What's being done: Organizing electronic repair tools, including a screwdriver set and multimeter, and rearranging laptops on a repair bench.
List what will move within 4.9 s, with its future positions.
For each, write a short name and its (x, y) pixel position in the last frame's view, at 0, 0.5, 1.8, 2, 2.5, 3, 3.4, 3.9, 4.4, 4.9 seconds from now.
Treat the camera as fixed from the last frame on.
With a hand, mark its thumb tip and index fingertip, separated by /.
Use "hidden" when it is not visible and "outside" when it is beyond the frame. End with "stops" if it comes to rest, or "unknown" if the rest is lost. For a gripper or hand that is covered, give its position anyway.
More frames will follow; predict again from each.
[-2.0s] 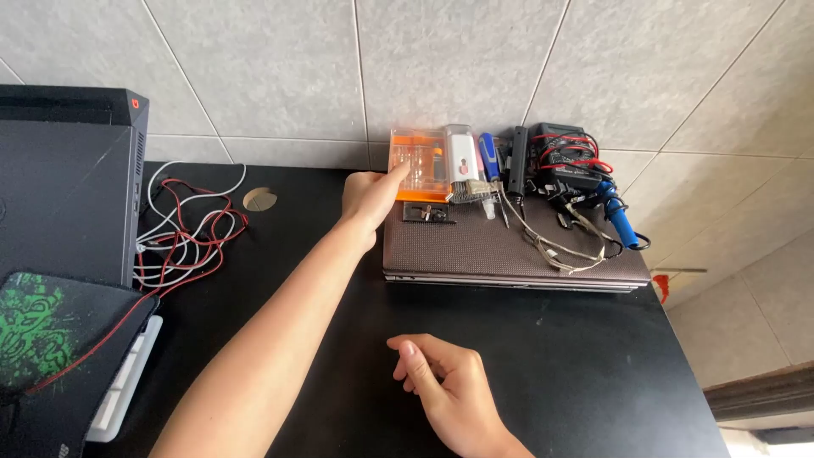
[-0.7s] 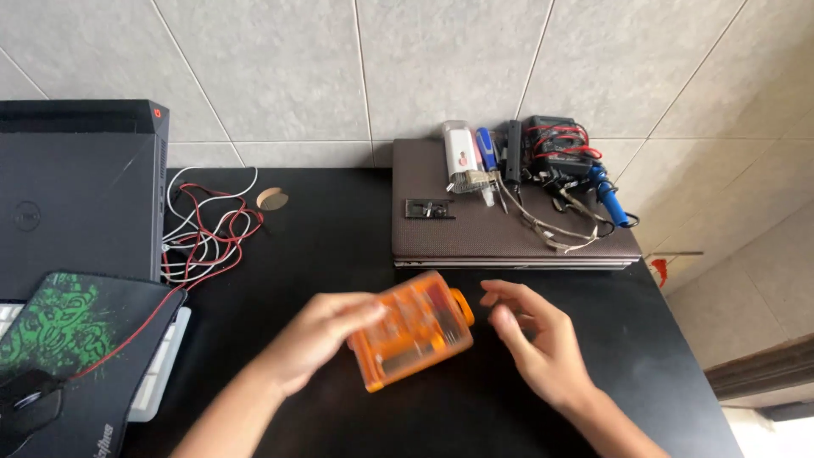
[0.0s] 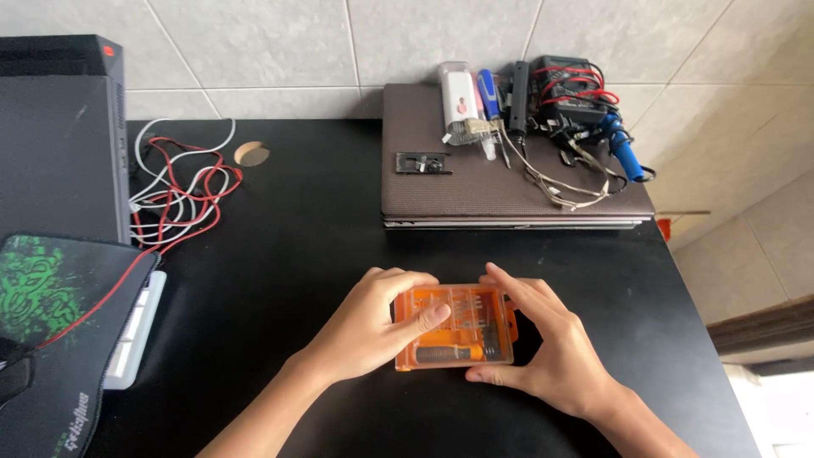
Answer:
orange and black screwdriver handle: (450, 352) (459, 349) (456, 347) (457, 347) (454, 349) (453, 351) (451, 351) (452, 351) (444, 351) (420, 319)
left hand: (445, 313)/(437, 283) (490, 402)/(477, 280) (479, 375)/(481, 300) (480, 374)/(480, 299) (475, 377)/(478, 297) (470, 394)/(456, 267) (452, 376)/(431, 259) (455, 373)/(445, 286) (440, 380)/(443, 280) (448, 415)/(386, 276)
right hand: (469, 379)/(489, 265) (486, 390)/(503, 263) (506, 322)/(505, 313) (510, 321)/(506, 314) (513, 316)/(507, 316) (506, 308)/(502, 308) (494, 302)/(512, 333) (502, 297)/(524, 329) (491, 310)/(514, 344) (462, 375)/(417, 268)

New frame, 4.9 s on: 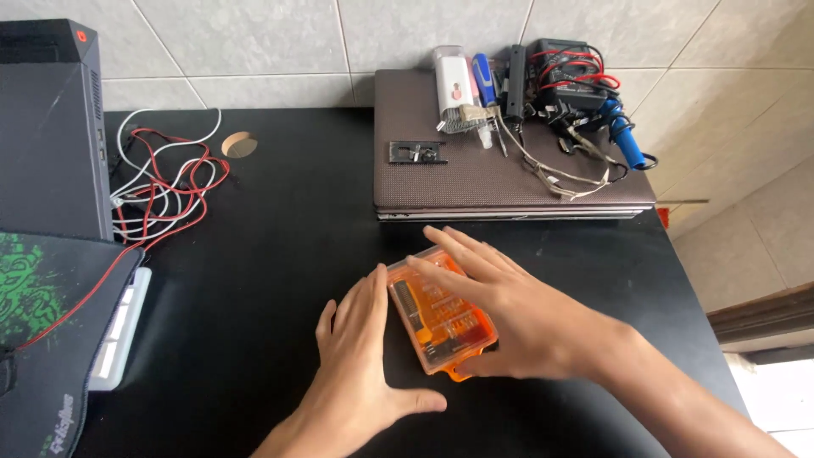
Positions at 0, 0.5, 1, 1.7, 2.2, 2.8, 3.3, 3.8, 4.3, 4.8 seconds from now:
orange screwdriver set case with clear lid: (440, 312) (452, 303) (446, 278) (446, 279) (445, 288) (454, 322) (429, 333) (389, 310) (379, 296) (379, 296)
orange and black screwdriver handle: (413, 313) (440, 285) (449, 265) (445, 265) (445, 277) (445, 292) (427, 304) (406, 288) stops
left hand: (444, 409)/(378, 268) (390, 378)/(389, 298) (455, 335)/(409, 273) (455, 334)/(421, 270) (460, 335)/(418, 270) (433, 380)/(399, 296) (398, 394)/(369, 295) (320, 321)/(291, 262) (366, 314)/(349, 264) (368, 331)/(348, 269)
right hand: (457, 370)/(410, 261) (420, 343)/(455, 244) (417, 312)/(456, 233) (422, 301)/(452, 243) (439, 279)/(457, 263) (596, 229)/(557, 236) (585, 288)/(574, 280) (481, 340)/(470, 318) (400, 315)/(424, 310) (406, 307)/(418, 319)

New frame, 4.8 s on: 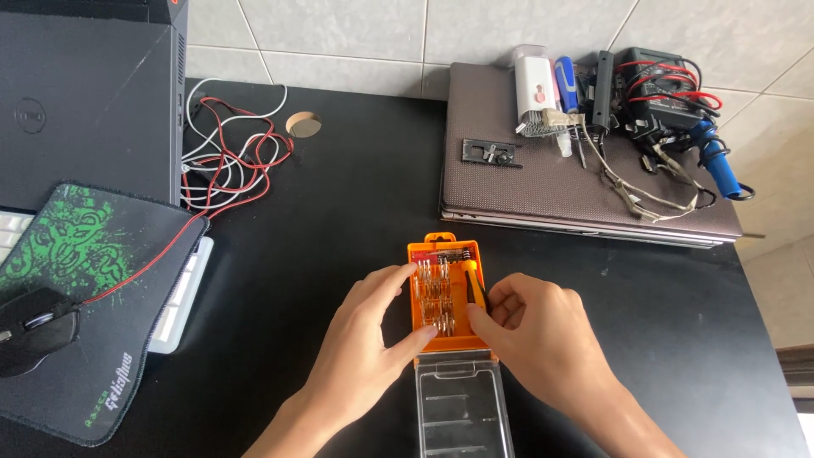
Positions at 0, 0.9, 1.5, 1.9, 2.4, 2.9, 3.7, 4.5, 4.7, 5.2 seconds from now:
orange and black screwdriver handle: (474, 286) (376, 305) (378, 309) (379, 310) (385, 314) (397, 320) stops
left hand: (433, 330)/(417, 265) (379, 270)/(396, 280) (383, 274)/(397, 286) (384, 276)/(393, 292) (392, 283)/(402, 288) (405, 287)/(415, 301) stops
right hand: (474, 312)/(485, 326) (449, 250)/(410, 263) (446, 242)/(451, 260) (446, 241)/(444, 261) (439, 234)/(439, 233) (495, 288)/(486, 292) (440, 252)/(427, 253) (471, 257)/(442, 264) (481, 260)/(449, 265) (453, 251)/(427, 258)

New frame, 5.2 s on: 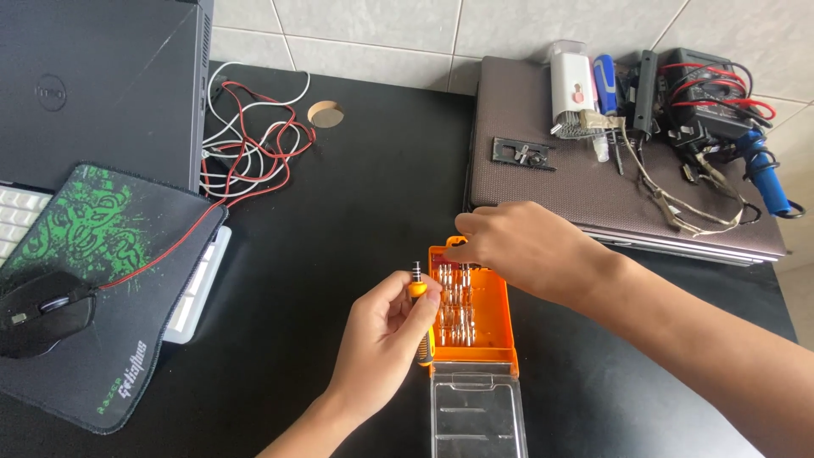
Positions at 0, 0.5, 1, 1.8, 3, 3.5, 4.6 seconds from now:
right hand: (479, 252)/(452, 258) (480, 250)/(477, 263) (469, 254)/(463, 261) (466, 262)/(470, 274) (455, 264)/(467, 272) (473, 260)/(462, 253) (464, 269)/(454, 269)

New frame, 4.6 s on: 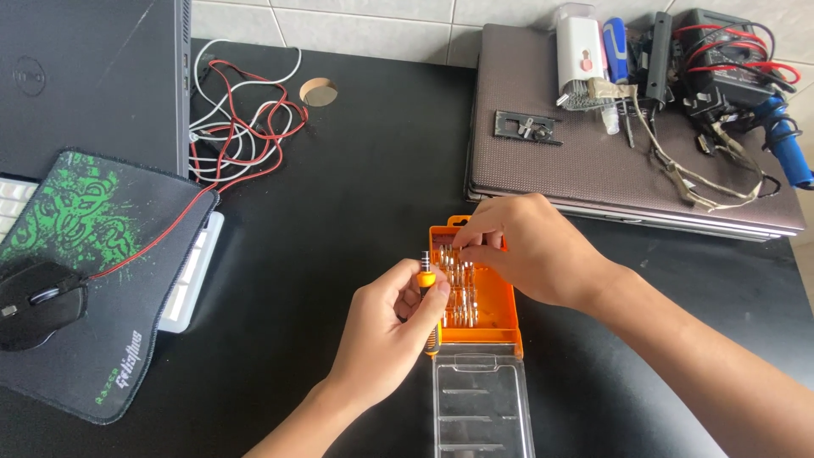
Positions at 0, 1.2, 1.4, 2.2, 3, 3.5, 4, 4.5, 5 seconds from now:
orange and black screwdriver handle: (431, 316) (431, 312) (431, 310) (431, 309) (424, 306) (442, 331) (438, 334) (454, 356) (601, 370)
small metal screwdriver bit: hidden hidden hidden hidden (489, 289) (496, 294) (488, 300) (556, 299) (607, 299)
left hand: (446, 286)/(448, 301) (452, 292)/(445, 305) (453, 292)/(446, 306) (452, 293)/(439, 309) (454, 300)/(463, 300) (480, 328)/(485, 339) (476, 329)/(472, 343) (500, 368)/(492, 310) (456, 435)/(455, 392)
right hand: (464, 251)/(454, 252) (483, 316)/(479, 315) (484, 317)/(477, 311) (479, 323)/(479, 325) (495, 287)/(494, 288) (507, 286)/(498, 286) (495, 297)/(485, 293) (490, 353)/(478, 339) (599, 317)/(593, 322)

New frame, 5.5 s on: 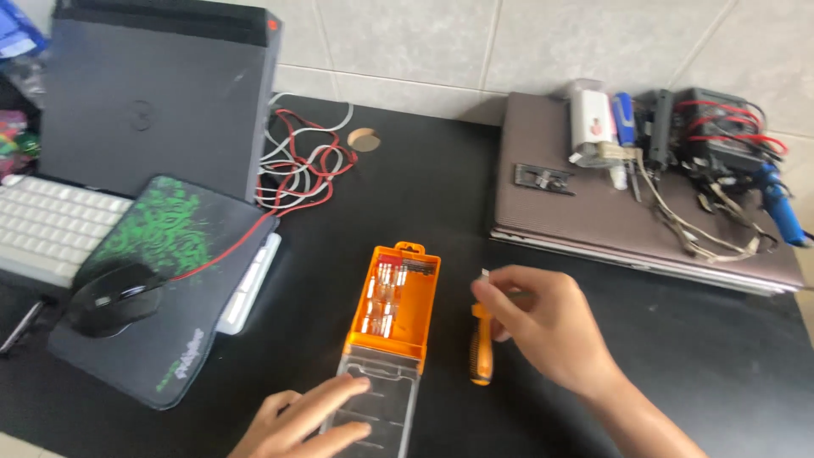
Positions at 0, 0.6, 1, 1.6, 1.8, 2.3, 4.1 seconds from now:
orange screwdriver set case with clear lid: (394, 303) (333, 272) (332, 274) (320, 276) (323, 273) (330, 294) (330, 294)
orange and black screwdriver handle: (482, 345) (353, 274) (352, 274) (333, 279) stops
small metal screwdriver bit: (485, 274) hidden hidden hidden (352, 234) stops
small black tray with screws: (543, 179) (543, 179) (543, 179) (543, 179) (543, 179) (543, 179) (482, 126)
left hand: outside/(361, 431) (274, 436)/(296, 395) (269, 438)/(288, 400) (260, 396)/(285, 346) (293, 369)/(303, 316) (533, 189)/(535, 131) (471, 145)/(476, 113)
right hand: (477, 287)/(478, 302) (351, 230)/(356, 233) (349, 229)/(356, 239) (341, 252)/(350, 226) (407, 242)/(405, 220) (489, 277)/(485, 281) (472, 259)/(466, 274)

